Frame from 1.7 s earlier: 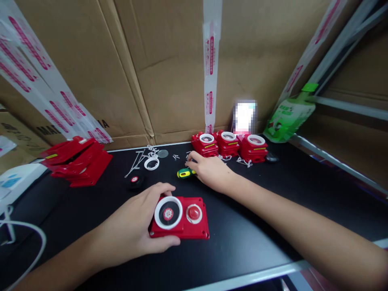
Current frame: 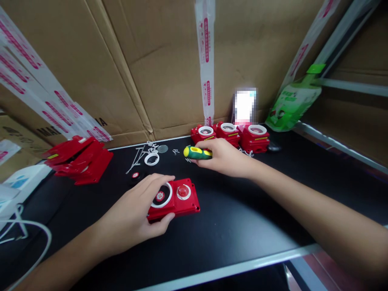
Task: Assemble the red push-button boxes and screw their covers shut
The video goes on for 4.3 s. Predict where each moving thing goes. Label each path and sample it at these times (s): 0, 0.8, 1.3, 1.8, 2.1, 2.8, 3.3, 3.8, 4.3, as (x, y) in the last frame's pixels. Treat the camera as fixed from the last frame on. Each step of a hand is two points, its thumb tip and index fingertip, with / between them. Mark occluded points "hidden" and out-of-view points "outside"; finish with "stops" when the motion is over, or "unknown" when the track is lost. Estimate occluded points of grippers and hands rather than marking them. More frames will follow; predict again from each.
green and yellow screwdriver: (201, 154) (193, 169) (192, 166) (201, 142) (207, 139) (201, 145) (184, 145) (188, 151) (190, 145)
right hand: (195, 162)/(194, 160) (186, 182)/(191, 184) (184, 182)/(189, 180) (188, 143)/(197, 153) (195, 138)/(196, 151) (186, 151)/(191, 158) (184, 163)/(173, 152) (178, 183)/(186, 160) (185, 168)/(175, 153)

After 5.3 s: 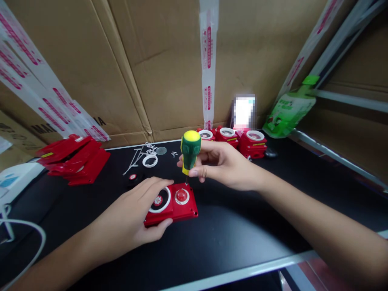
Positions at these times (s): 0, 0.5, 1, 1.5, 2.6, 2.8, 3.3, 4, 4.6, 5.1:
right hand: (186, 178)/(185, 166) (177, 188)/(187, 166) (191, 179)/(183, 169) (187, 185)/(183, 160) (194, 176)/(184, 162) (189, 180)/(178, 166) (180, 187)/(181, 166) (195, 182)/(187, 172) (183, 180)/(197, 167) (188, 178)/(184, 175)

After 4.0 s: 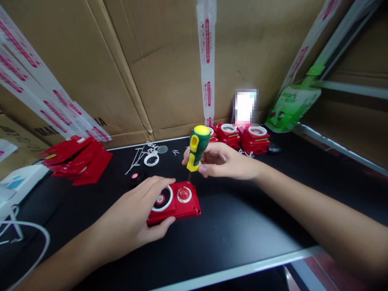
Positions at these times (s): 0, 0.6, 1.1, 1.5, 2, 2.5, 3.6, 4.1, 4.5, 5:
green and yellow screwdriver: (197, 150) (189, 149) (184, 155) (187, 156) (193, 150) (190, 153) (182, 147) (191, 149) (180, 154) (186, 149)
right hand: (196, 179)/(188, 169) (183, 177)/(198, 164) (189, 175)/(185, 173) (189, 178)/(192, 171) (184, 183)/(198, 164) (186, 187)/(190, 166) (186, 175)/(185, 166) (189, 181)/(197, 164) (185, 182)/(189, 166) (185, 179)/(185, 168)

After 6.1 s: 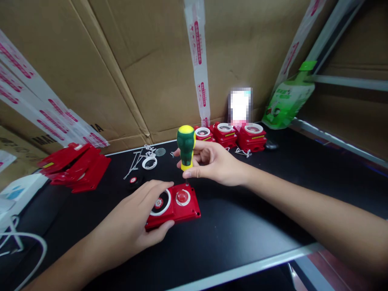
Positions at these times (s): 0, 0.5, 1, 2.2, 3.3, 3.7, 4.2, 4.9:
red push-button box: (173, 205) (174, 204) (174, 205) (174, 206) (182, 218) (179, 213) (178, 212) (175, 211)
green and yellow screwdriver: (186, 150) (185, 151) (183, 152) (189, 152) (184, 152) (192, 152) (191, 152) (212, 138)
small silver screw: (187, 185) (187, 185) (188, 185) (189, 187) (190, 188) (194, 190) (193, 190) (191, 189)
left hand: (168, 216)/(174, 187) (169, 216)/(174, 188) (169, 216)/(175, 187) (168, 218)/(175, 188) (178, 234)/(178, 196) (165, 227)/(178, 190) (162, 227)/(177, 190) (163, 225)/(178, 191)
right hand: (180, 182)/(178, 160) (175, 187)/(181, 160) (181, 175)/(182, 172) (181, 178)/(179, 172) (171, 177)/(194, 168) (184, 186)/(185, 167) (183, 181)/(186, 171) (197, 143)/(199, 142)

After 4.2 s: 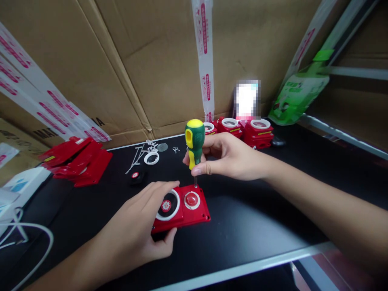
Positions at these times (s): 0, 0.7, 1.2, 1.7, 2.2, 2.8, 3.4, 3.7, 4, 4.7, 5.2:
red push-button box: (180, 209) (178, 207) (179, 207) (179, 207) (179, 207) (170, 191) (168, 190) (169, 190) (171, 188) (171, 188) (177, 183)
green and yellow screwdriver: (195, 147) (217, 133) (198, 157) (197, 163) (197, 165) (212, 168) (208, 174) (231, 139) (235, 125) (210, 145) (203, 139)
small silver screw: hidden hidden hidden hidden hidden (185, 177) (186, 183) (190, 186) stops
left hand: (165, 222)/(179, 186) (165, 221)/(181, 187) (165, 221)/(181, 187) (165, 223)/(180, 188) (165, 222)/(180, 188) (162, 204)/(167, 175) (163, 202)/(165, 174) (165, 200)/(167, 172) (171, 195)/(170, 172) (173, 196)/(170, 173) (175, 194)/(175, 168)
right hand: (187, 177)/(189, 167) (202, 138)/(203, 137) (190, 159)/(190, 155) (195, 159)/(192, 158) (194, 156)/(191, 159) (188, 177)/(188, 179) (188, 183)/(185, 180) (195, 137)/(200, 144) (203, 119)/(213, 144) (177, 150)/(196, 158) (178, 141)/(195, 149)

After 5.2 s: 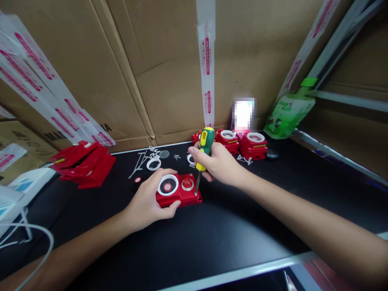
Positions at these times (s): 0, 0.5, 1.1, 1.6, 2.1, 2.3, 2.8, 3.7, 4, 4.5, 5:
green and yellow screwdriver: (204, 150) (210, 154) (199, 159) (195, 171) (198, 157) (190, 158) (196, 158) (201, 158) (195, 153) (210, 158) (205, 156)
left hand: (176, 200)/(177, 175) (176, 201)/(176, 178) (177, 204)/(177, 180) (176, 201)/(176, 178) (175, 197)/(172, 175) (175, 197)/(171, 173) (174, 194)/(169, 183) (174, 197)/(171, 184) (174, 199)/(172, 181) stops
right hand: (183, 151)/(197, 159) (189, 149)/(203, 163) (192, 188)/(184, 172) (191, 207)/(195, 183) (191, 190)/(187, 175) (194, 187)/(184, 173) (191, 190)/(191, 173) (186, 196)/(196, 169) (190, 180)/(188, 173) (187, 196)/(200, 171) (197, 184)/(192, 173)

